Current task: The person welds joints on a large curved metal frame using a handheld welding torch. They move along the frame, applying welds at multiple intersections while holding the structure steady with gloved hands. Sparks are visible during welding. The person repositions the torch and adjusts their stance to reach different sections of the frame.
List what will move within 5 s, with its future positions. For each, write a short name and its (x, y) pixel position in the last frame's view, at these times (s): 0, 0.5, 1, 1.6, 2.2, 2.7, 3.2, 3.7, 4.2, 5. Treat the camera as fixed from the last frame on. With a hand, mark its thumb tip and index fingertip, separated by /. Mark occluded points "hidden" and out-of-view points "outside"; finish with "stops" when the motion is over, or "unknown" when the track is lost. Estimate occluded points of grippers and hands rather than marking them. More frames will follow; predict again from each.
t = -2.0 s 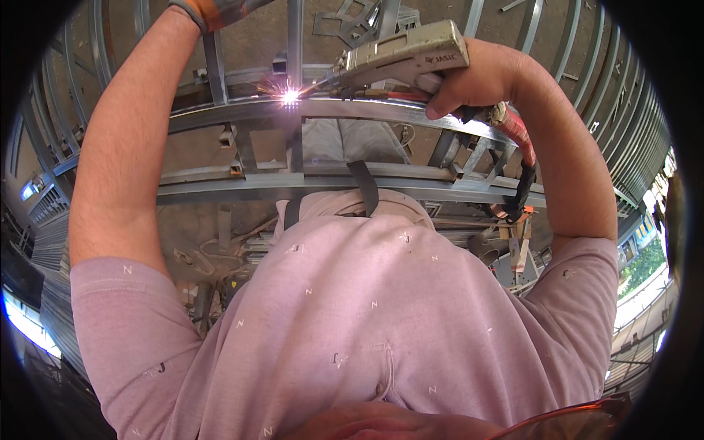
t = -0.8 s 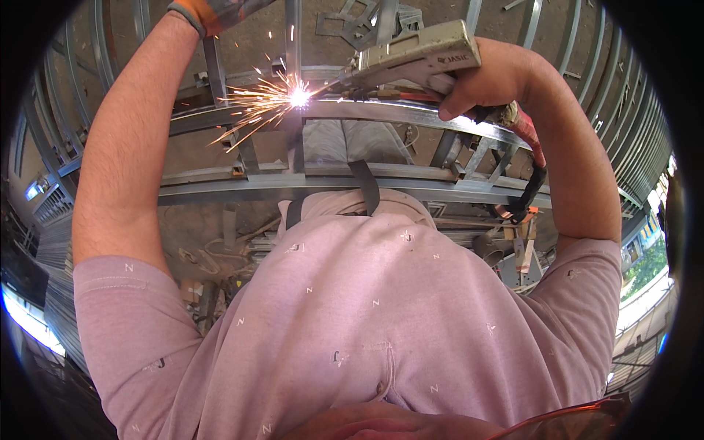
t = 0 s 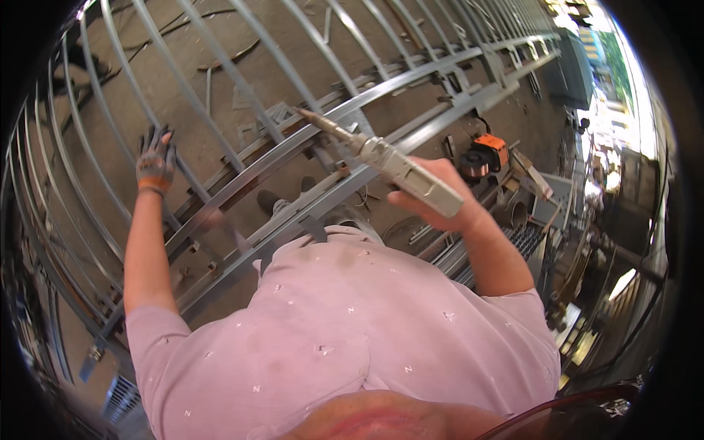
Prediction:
handheld welding torch: (398, 170) (283, 238) outside outside hidden outside (126, 246) (157, 144) (163, 193) (162, 203)
black and red sleeved torch cable: (393, 172) (429, 221) (412, 328) (291, 338) (203, 398) (226, 391) (268, 341) (262, 212) (227, 199) (210, 198)
orange wire feeder with spool: (486, 155) (486, 155) (486, 155) (497, 217) (450, 301) (423, 167) stops
left hand: (174, 148)/(176, 133) (368, 235)/(372, 218) (313, 435)/(303, 412) (175, 438)/(173, 423) unknown
right hand: (392, 200)/(388, 175) (373, 274)/(368, 240) (418, 183)/(419, 170) (400, 221)/(408, 228) (292, 347)/(298, 332) (318, 293)/(329, 293) (153, 329)/(157, 295) (178, 167)/(187, 157) (178, 210)/(180, 198) (175, 214)/(179, 205)

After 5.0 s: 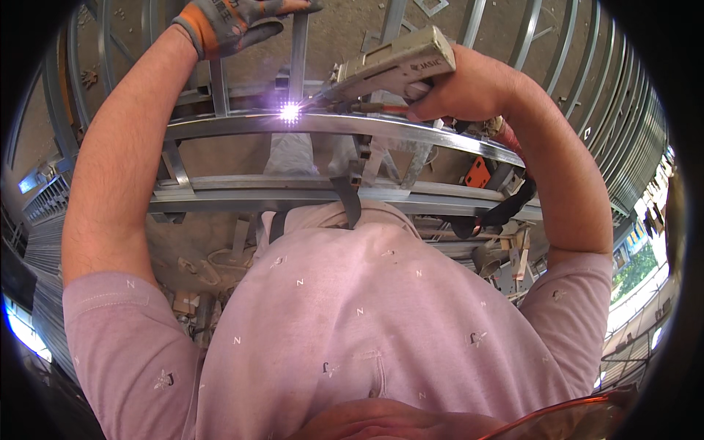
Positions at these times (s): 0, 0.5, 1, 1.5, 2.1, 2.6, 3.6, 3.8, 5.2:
handheld welding torch: (391, 68) (394, 70) (399, 70) (402, 69) (467, 82) (458, 88) (460, 89) (459, 88) (377, 69)
black and red sleeved torch cable: (515, 202) (514, 204) (516, 203) (516, 208) (535, 219) (537, 214) (542, 210) (542, 208) (501, 223)
left hand: (274, 24)/(318, 4) (273, 23)/(314, 4) (272, 24)/(316, 5) (266, 25)/(312, 5) (349, 24)/(376, 6) (357, 30)/(394, 16) (347, 25)/(392, 14) (349, 26)/(393, 15) (212, 32)/outside
right hand: (415, 116)/(409, 97) (421, 119)/(407, 90) (428, 121)/(414, 92) (433, 120)/(421, 94) (481, 129)/(470, 104) (482, 138)/(466, 105) (482, 138)/(464, 103) (484, 139)/(467, 105) (412, 134)/(388, 91)

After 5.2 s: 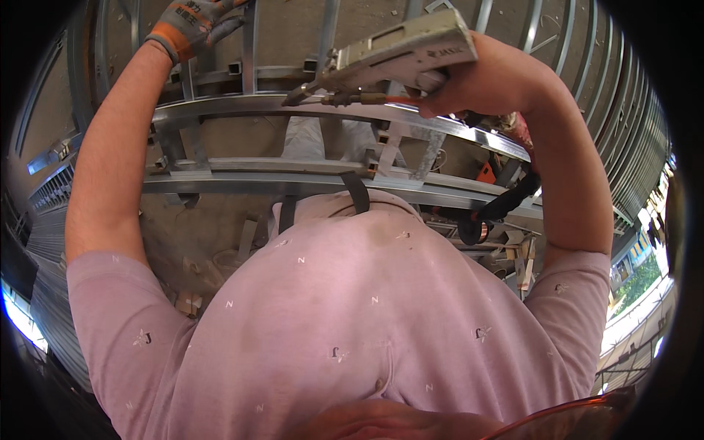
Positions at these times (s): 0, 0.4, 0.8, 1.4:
handheld welding torch: (398, 55) (329, 39) (332, 44) (338, 46)
black and red sleeved torch cable: (515, 196) (477, 173) (473, 166) (480, 165)
right hand: (430, 113)/(407, 76) (358, 84)/(346, 60) (359, 83)/(353, 67) (371, 91)/(355, 67)

